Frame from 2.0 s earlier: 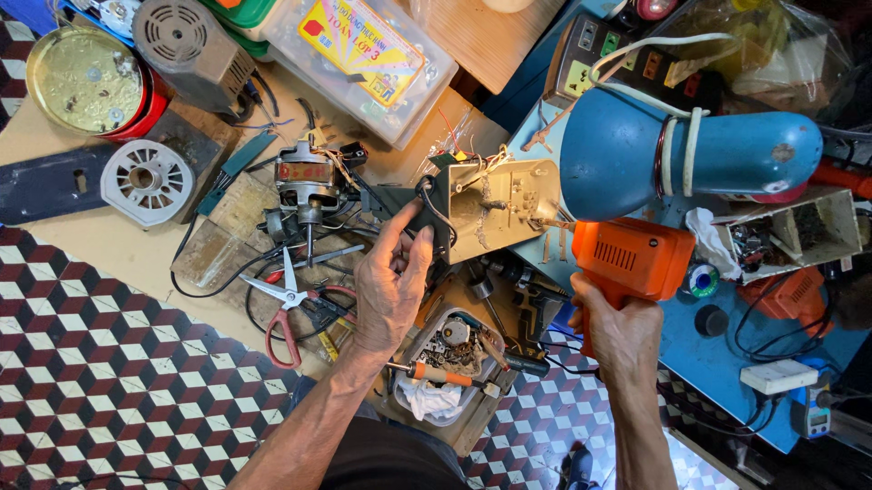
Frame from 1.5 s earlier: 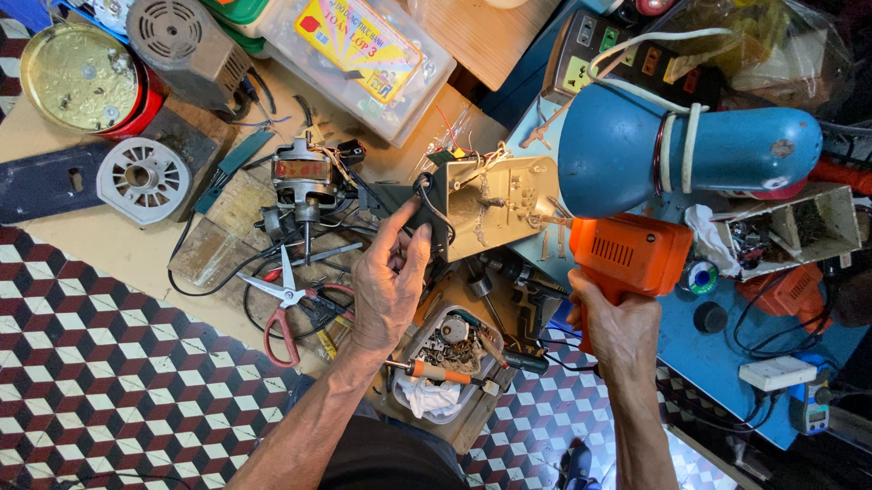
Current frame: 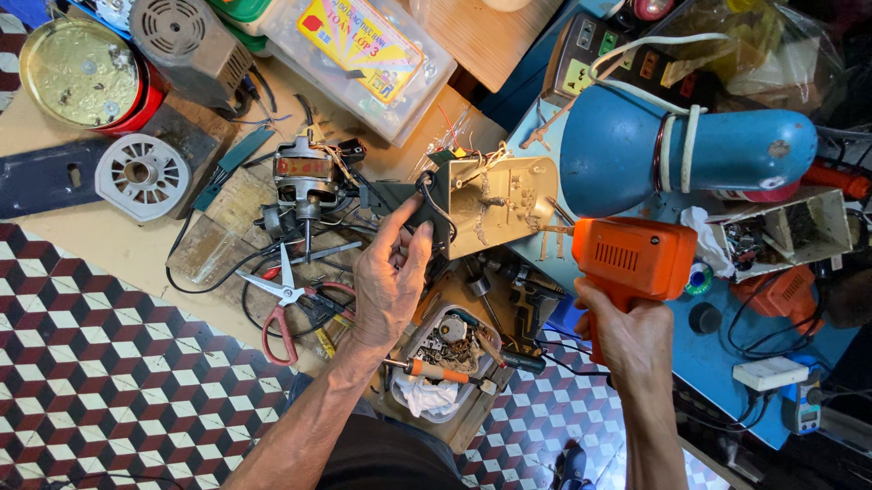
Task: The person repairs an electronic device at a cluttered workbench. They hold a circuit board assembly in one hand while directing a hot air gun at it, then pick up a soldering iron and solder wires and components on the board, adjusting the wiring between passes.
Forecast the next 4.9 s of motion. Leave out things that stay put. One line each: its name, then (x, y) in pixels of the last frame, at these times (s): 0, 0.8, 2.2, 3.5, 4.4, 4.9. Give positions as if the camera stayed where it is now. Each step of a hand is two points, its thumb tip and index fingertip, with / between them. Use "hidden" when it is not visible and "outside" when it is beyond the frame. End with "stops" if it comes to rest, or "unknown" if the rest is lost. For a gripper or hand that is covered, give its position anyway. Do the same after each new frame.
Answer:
orange soldering gun: (631, 257) (626, 254) (649, 266) (637, 263) stops

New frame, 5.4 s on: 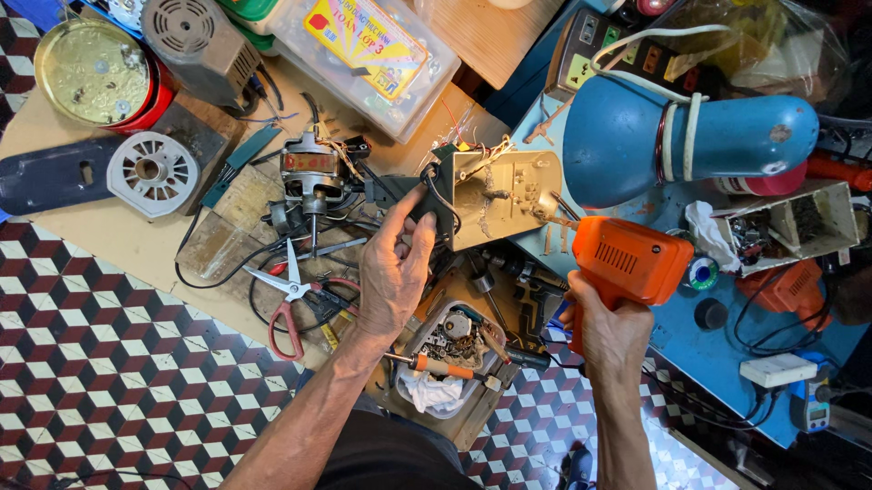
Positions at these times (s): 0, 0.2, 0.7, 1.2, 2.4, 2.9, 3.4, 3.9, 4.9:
orange soldering gun: (629, 260) (636, 261) (630, 260) (625, 258) (626, 258) (629, 263) (626, 257) (625, 261) (614, 233)
left hand: (430, 221)/(427, 189) (429, 221)/(426, 188) (429, 221)/(424, 190) (428, 220)/(424, 188) (426, 221)/(422, 187) (426, 221)/(423, 189) (426, 220)/(423, 187) (461, 209)/(453, 198) (515, 298)/(502, 264)
right hand: (575, 279)/(582, 280) (580, 281)/(585, 281) (577, 279)/(582, 281) (572, 277)/(575, 278) (572, 277)/(576, 274) (574, 280)/(581, 277) (572, 276)/(576, 275) (571, 274)/(577, 271) (565, 250)/(566, 244)

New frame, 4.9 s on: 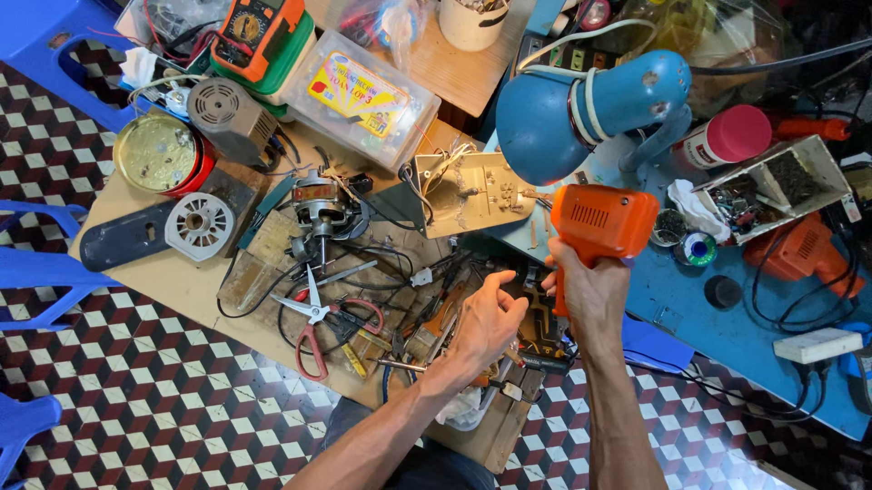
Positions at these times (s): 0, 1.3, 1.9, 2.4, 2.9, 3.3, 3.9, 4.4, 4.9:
orange soldering gun: (601, 222) (600, 228) (616, 244) (622, 242) (623, 239) (626, 232) (631, 231) (627, 227) (634, 222)
beige device housing with wires and dark base: (469, 193) (469, 193) (469, 193) (476, 198) (478, 198) (480, 200) (483, 200) (486, 203) (483, 207)
left hand: (522, 301)/(507, 272) (488, 284)/(474, 254) (478, 271)/(465, 245) (470, 241)/(473, 246) (474, 241)/(472, 262) (473, 242)/(476, 255) (476, 244)/(477, 258) (474, 244)/(473, 260) (556, 266)/(524, 221)
right hand: (555, 243)/(559, 240) (555, 252)/(557, 261) (568, 266)/(572, 265) (574, 267)/(577, 270) (576, 266)/(581, 269) (579, 260)/(584, 265) (584, 261)/(588, 266) (585, 255)/(594, 264) (593, 256)/(598, 257)

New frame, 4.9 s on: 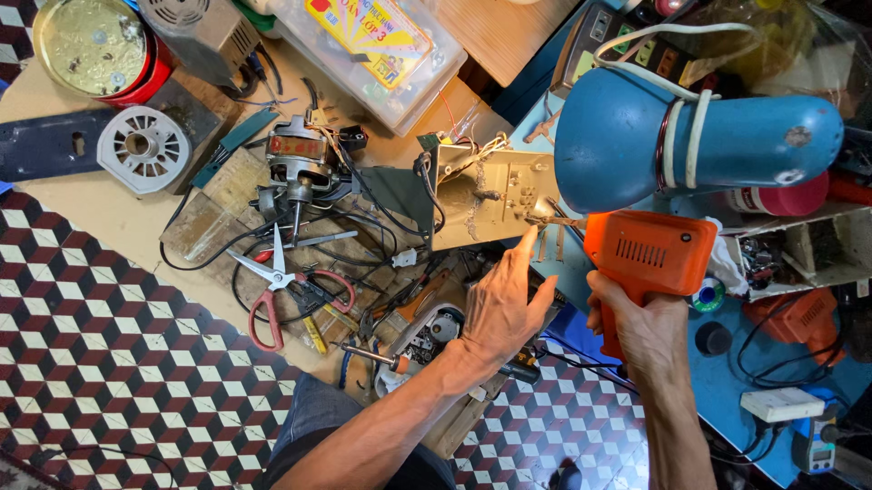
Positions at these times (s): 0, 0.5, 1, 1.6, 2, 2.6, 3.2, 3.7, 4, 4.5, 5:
orange soldering gun: (647, 253) (653, 258) (660, 265) (651, 259) (649, 257) (652, 262) (648, 256) (650, 254) (654, 246) (642, 265) (622, 294)
left hand: (552, 281)/(529, 224) (561, 287)/(531, 222) (560, 283)/(528, 223) (556, 290)/(530, 226) (556, 293)/(529, 227) (558, 292)/(527, 226) (561, 289)/(529, 224) (493, 257)/(475, 249) (468, 240)/(444, 237) (473, 268)/(428, 139) (454, 281)/(460, 142)
right hand: (594, 279)/(598, 280) (597, 281)/(605, 278) (603, 290)/(611, 286) (596, 282)/(603, 280) (595, 282)/(603, 283) (597, 285)/(602, 284) (595, 282)/(600, 283) (598, 281)/(603, 284) (602, 275)/(607, 279) (585, 287)/(595, 280) (564, 299)/(572, 297)

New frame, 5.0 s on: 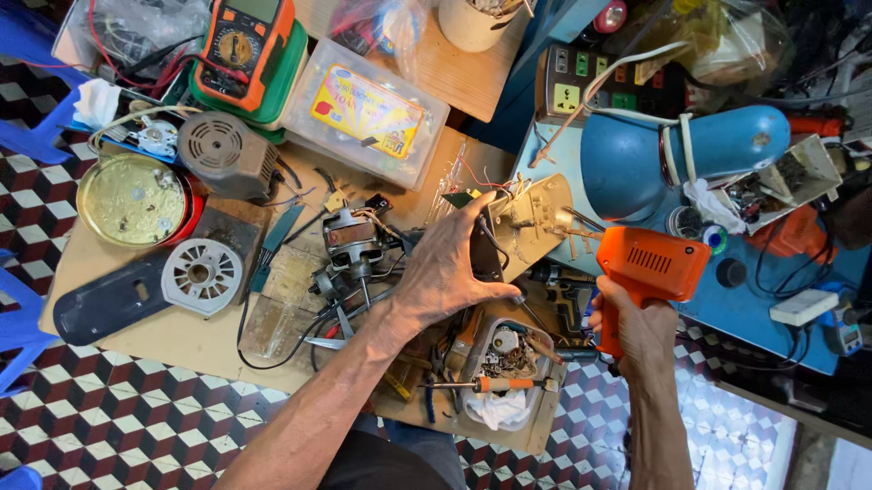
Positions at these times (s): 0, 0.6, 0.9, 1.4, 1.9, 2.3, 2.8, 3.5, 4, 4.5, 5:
orange soldering gun: (651, 263) (640, 264) (645, 273) (637, 270) (633, 267) (651, 272) (643, 267) (644, 266) (638, 259) (650, 257) (643, 251)
right hand: (605, 282)/(609, 278) (594, 283)/(596, 290) (596, 288)/(599, 289) (590, 284)/(588, 287) (589, 282)/(588, 282) (603, 287)/(606, 283) stops

